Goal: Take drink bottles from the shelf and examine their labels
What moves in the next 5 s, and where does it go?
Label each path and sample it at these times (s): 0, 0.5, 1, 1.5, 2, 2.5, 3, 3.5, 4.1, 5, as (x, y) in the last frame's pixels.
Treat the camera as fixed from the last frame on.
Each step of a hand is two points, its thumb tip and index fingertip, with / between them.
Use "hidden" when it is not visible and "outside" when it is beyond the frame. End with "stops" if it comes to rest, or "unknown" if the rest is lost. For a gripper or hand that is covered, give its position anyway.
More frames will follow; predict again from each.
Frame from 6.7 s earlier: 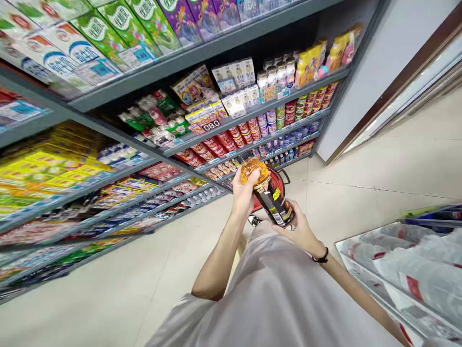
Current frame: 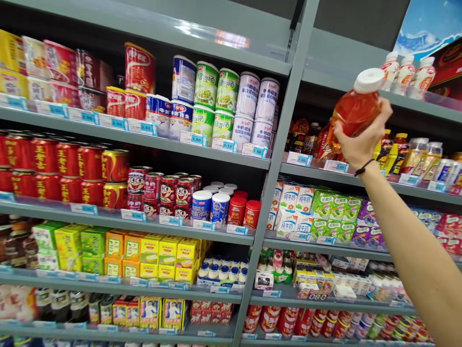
large iced tea bottle with red label and white cap: (355, 109) (445, 320) outside outside outside outside outside outside outside outside
right hand: (339, 125)/(379, 98) (444, 309)/(449, 285) outside outside outside outside outside outside outside outside

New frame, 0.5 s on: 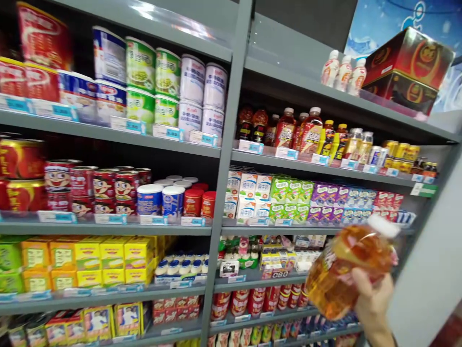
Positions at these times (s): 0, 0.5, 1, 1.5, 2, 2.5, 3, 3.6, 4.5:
large iced tea bottle with red label and white cap: (349, 269) outside outside outside outside outside outside outside outside
right hand: (347, 260)/(358, 242) (384, 341)/(380, 314) outside/(423, 312) outside/(448, 329) outside/(450, 321) outside/(454, 322) outside/(461, 329) outside/(449, 327) (431, 339)/(417, 343)

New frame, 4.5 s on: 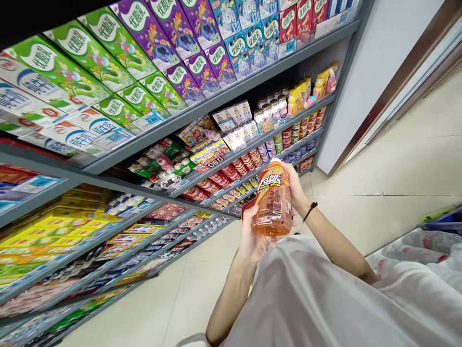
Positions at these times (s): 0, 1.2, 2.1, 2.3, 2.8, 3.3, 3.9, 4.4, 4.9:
large iced tea bottle with red label and white cap: (274, 199) (269, 201) (266, 198) (266, 198) (265, 197) (284, 197) (282, 204) (255, 224) (201, 289)
left hand: (260, 203)/(284, 199) (251, 214)/(276, 213) (258, 212)/(276, 212) (249, 208)/(271, 210) (262, 216)/(256, 207) (285, 227)/(267, 202) (264, 218)/(291, 219) (244, 263)/(260, 230) outside/(225, 300)
right hand: (281, 161)/(273, 168) (285, 162)/(272, 157) (275, 159)/(271, 164) (279, 159)/(269, 164) (278, 170)/(270, 170) (302, 170)/(287, 166) (288, 159)/(276, 173) (256, 173)/(243, 190) (219, 274)/(216, 287)

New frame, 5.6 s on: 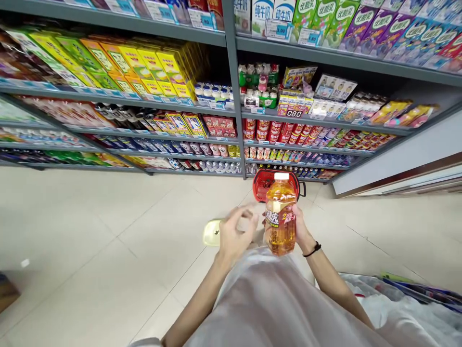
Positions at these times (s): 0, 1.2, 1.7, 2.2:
large iced tea bottle with red label and white cap: (281, 214) (247, 225) (240, 231) (241, 230)
left hand: (258, 215)/(257, 204) (217, 190)/(222, 196) (212, 195)/(215, 201) (206, 195)/(223, 198)
right hand: (292, 206)/(269, 208) (258, 241)/(261, 219) (251, 246)/(255, 223) (263, 231)/(239, 247)

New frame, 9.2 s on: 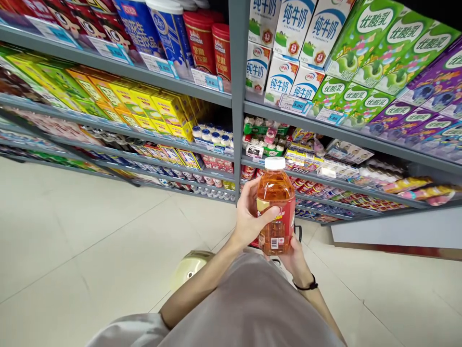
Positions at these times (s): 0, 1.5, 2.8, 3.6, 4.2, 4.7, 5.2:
large iced tea bottle with red label and white cap: (275, 208) (264, 222) (360, 271) (406, 303) (401, 303) (403, 319) (400, 323)
left hand: (280, 210)/(265, 181) (249, 202)/(262, 185) (360, 237)/(360, 236) (422, 287)/(403, 263) (406, 291)/(376, 264) (414, 296)/(396, 281) (406, 297)/(386, 276)

